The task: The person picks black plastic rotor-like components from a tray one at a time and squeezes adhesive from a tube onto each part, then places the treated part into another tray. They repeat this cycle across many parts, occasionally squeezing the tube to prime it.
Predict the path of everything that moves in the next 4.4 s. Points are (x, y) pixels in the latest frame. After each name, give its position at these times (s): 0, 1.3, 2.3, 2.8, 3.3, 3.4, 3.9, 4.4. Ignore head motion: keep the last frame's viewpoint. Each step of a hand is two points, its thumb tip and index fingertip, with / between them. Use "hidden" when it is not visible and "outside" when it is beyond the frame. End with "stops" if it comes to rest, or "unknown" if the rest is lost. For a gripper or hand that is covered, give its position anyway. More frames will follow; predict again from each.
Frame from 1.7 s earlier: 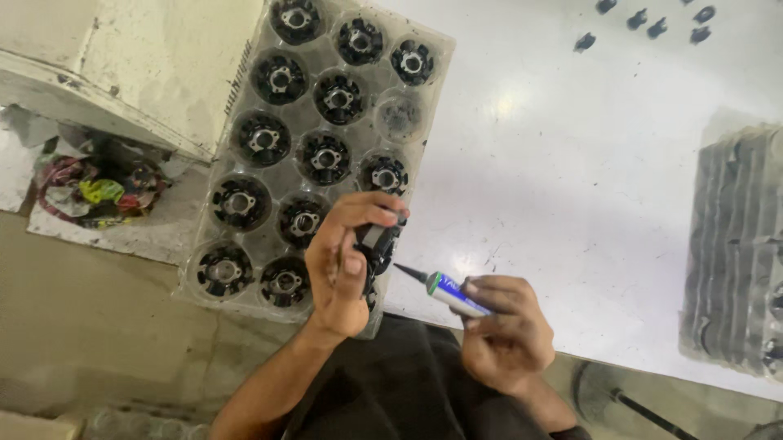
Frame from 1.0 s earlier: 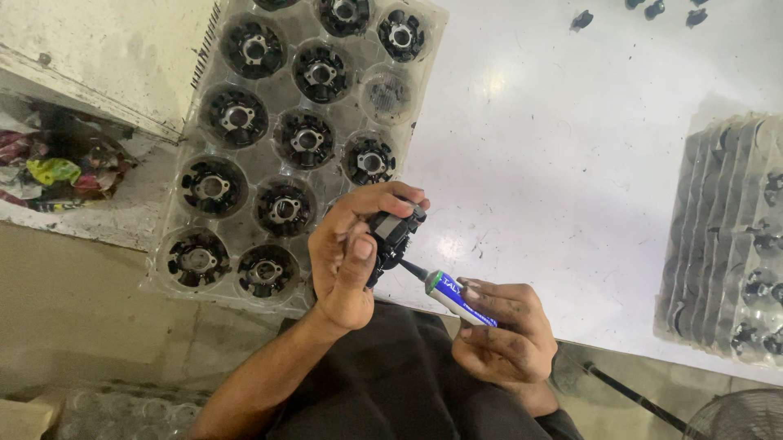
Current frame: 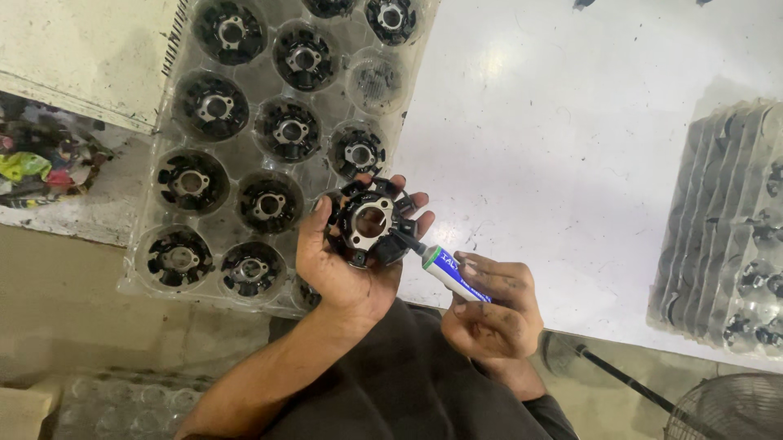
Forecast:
white and blue adhesive tube: (451, 274) (526, 255) (509, 224) (410, 231) (328, 271) (315, 274) (306, 314) (287, 330)
black rotor-like component: (371, 221) (393, 81) (368, 89) stops
black rotor-like component: (390, 17) (390, 17) (434, 179) (342, 245) (249, 255) (224, 240) (146, 282) (156, 282)
left hand: (319, 201)/(366, 179) (396, 48)/(393, 52) (438, 183)/(436, 191) (351, 283)/(339, 253) (223, 289)/(244, 208) (172, 264)/(231, 192) (114, 303)/(179, 239) (127, 298)/(183, 246)
right hand: (457, 286)/(471, 302) (528, 261)/(549, 271) (516, 231)/(524, 233) (418, 238)/(437, 240) (331, 283)/(357, 285) (319, 289)/(346, 288) (308, 314)/(323, 341) (288, 344)/(293, 359)

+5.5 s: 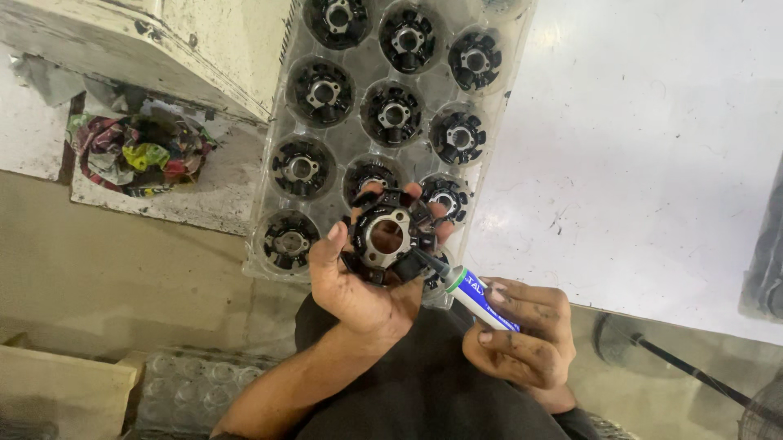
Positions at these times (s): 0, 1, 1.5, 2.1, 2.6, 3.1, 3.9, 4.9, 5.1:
white and blue adhesive tube: (478, 299) (582, 246) (599, 248) (602, 225) (576, 222) (509, 266) (506, 338) (510, 332) (514, 331)
black rotor-like component: (388, 237) (429, 149) outside outside stops
black rotor-like component: outside outside outside outside (479, 72) (413, 195) (446, 290) (421, 265) (423, 261)
left hand: (334, 225)/(378, 188) (394, 123)/(435, 114) outside outside (465, 71)/(449, 65) (370, 199)/(407, 139) (428, 319)/(459, 260) (361, 241)/(411, 204) (367, 235)/(417, 205)
right hand: (476, 304)/(496, 326) (586, 250)/(617, 268) (605, 257)/(631, 259) (611, 231)/(626, 228) (568, 239)/(597, 240) (506, 278)/(539, 296) (509, 330)/(528, 377) (513, 327)/(532, 368) (513, 325)/(532, 368)

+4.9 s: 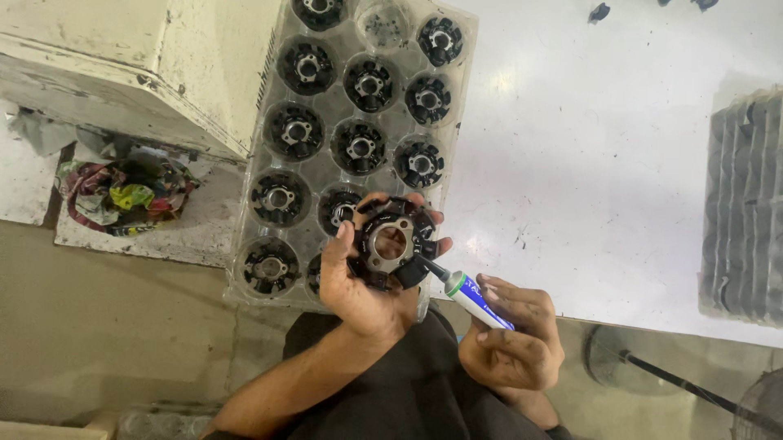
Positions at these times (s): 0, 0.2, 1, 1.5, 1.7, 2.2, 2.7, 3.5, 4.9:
white and blue adhesive tube: (475, 301) (479, 299) (525, 257) (516, 245) (501, 237) (488, 251) (501, 236) (442, 310) (442, 310)
black rotor-like component: (391, 243) (393, 242) (379, 161) (376, 2) (391, 19) (384, 22) stops
black rotor-like component: (318, 7) (318, 7) (318, 7) (318, 7) (318, 7) (318, 7) (391, 120) (358, 254) (364, 247)
left hand: (340, 226)/(381, 194) (345, 223)/(386, 197) (339, 147)/(371, 137) outside outside (354, 9)/(305, 11) (367, 104)/(377, 112) (331, 275)/(368, 220) (311, 224)/(356, 202)
right hand: (477, 296)/(496, 329) (478, 296)/(495, 328) (510, 260)/(535, 284) (513, 262)/(523, 268) (501, 254)/(508, 262) (487, 262)/(506, 274) (500, 251)/(524, 245) (445, 305)/(482, 333) (444, 309)/(466, 338)

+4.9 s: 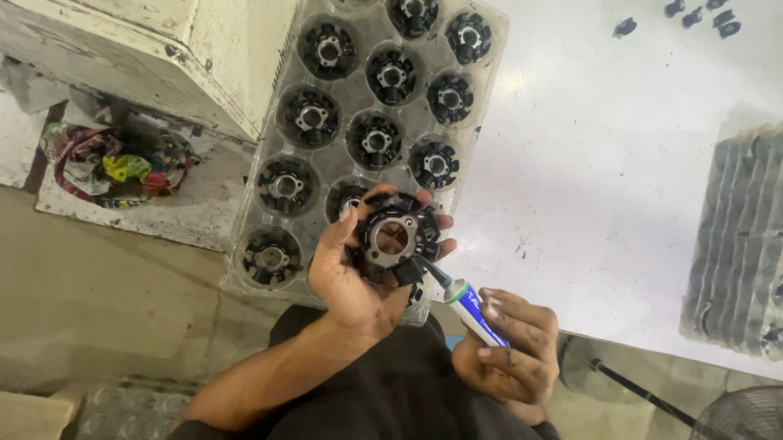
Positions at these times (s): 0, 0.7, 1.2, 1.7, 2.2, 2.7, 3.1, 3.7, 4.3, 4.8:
white and blue adhesive tube: (472, 312) (458, 289) (500, 258) (468, 251) (439, 253) (320, 246) (181, 198) stops
black rotor-like component: (393, 238) (384, 226) (354, 40) outside outside stops
clear plastic component tray: (374, 141) (374, 141) (374, 141) (374, 141) (374, 141) (374, 141) (374, 141) (374, 141) (389, 140) (477, 172)
left hand: (342, 209)/(389, 190) (340, 190)/(383, 181) outside outside (383, 44)/outside (313, 259)/(310, 243) (175, 192)/(164, 198) (283, 303)/(276, 294) (316, 292)/(294, 287) (386, 284)/(365, 264)
right hand: (468, 309)/(490, 341) (464, 280)/(482, 311) (497, 256)/(530, 276) (467, 254)/(495, 261) (440, 255)/(467, 263) (333, 253)/(344, 238) (343, 243)/(352, 237) outside outside (602, 48)/(603, 55)

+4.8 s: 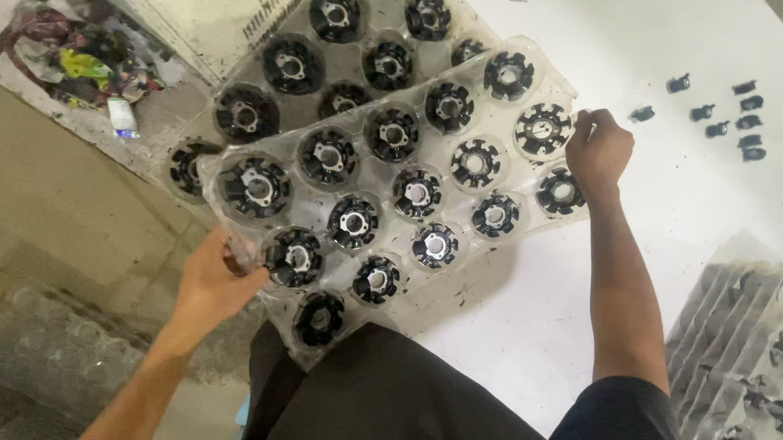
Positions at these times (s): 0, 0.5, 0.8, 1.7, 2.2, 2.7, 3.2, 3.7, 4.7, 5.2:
white and blue adhesive tube: (122, 116) (122, 116) (122, 116) (122, 116) (122, 116) (122, 116) (122, 116) (111, 127) (479, 272) (462, 273)
clear plastic component tray: (416, 193) (501, 226) (515, 227) (504, 227) stops
clear plastic component tray: (336, 98) (336, 98) (336, 98) (336, 98) (317, 166) (333, 119) stops
left hand: (263, 269)/(250, 240) (401, 305)/(394, 293) (417, 317)/(408, 314) (298, 312)/(309, 295) (291, 293)/(294, 300) (298, 314)/(303, 313) (115, 127)/(86, 103) (116, 130)/(104, 129) (468, 95)/(464, 82) (483, 91)/(467, 67)
right hand: (583, 113)/(584, 122) (641, 150)/(642, 162) (632, 128)/(637, 139) (382, 256)/(387, 253) (405, 313)/(407, 310) (390, 333)/(393, 329) (316, 290)/(321, 283) (186, 237)/(196, 216) (487, 279)/(494, 276) (465, 282)/(478, 286)

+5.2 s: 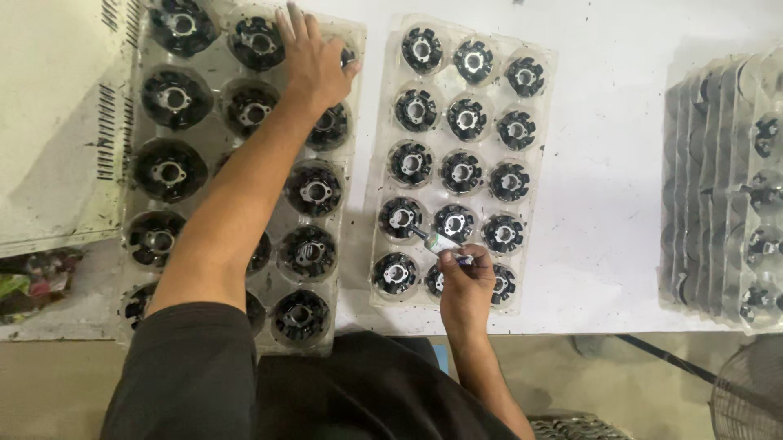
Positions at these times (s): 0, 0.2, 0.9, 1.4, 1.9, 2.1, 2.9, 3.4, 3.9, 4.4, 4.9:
white and blue adhesive tube: (444, 246) (435, 254) (354, 390) (335, 416) (337, 427) (337, 430) (349, 415) (399, 369) (461, 322) (484, 280) (440, 315)
black rotor-like component: (340, 56) (350, 82) (231, 351) (215, 385) (213, 396) (210, 398) (252, 354) (260, 236) (327, 50) (326, 57) (326, 57)
black rotor-like component: (325, 123) (325, 123) (325, 123) (325, 123) (325, 123) (325, 123) (325, 123) (325, 123) (325, 123) (325, 123) (297, 275)
left hand: (362, 66)/(334, 51) (357, 94)/(341, 94) (129, 401)/(210, 339) outside/(206, 376) outside/(205, 385) (122, 434)/(196, 379) (177, 349)/(236, 312) (204, 221)/(251, 203) (311, 3)/(311, 4) (340, 133)/(319, 129) (321, 301)/(284, 241)
right hand: (449, 255)/(462, 252) (439, 264)/(456, 262) (342, 389)/(368, 430) (337, 425)/outside (339, 436)/outside (340, 438)/outside (350, 417)/outside (386, 365)/(410, 401) (456, 328)/(482, 345) (489, 287)/(504, 291) (435, 328)/(467, 329)

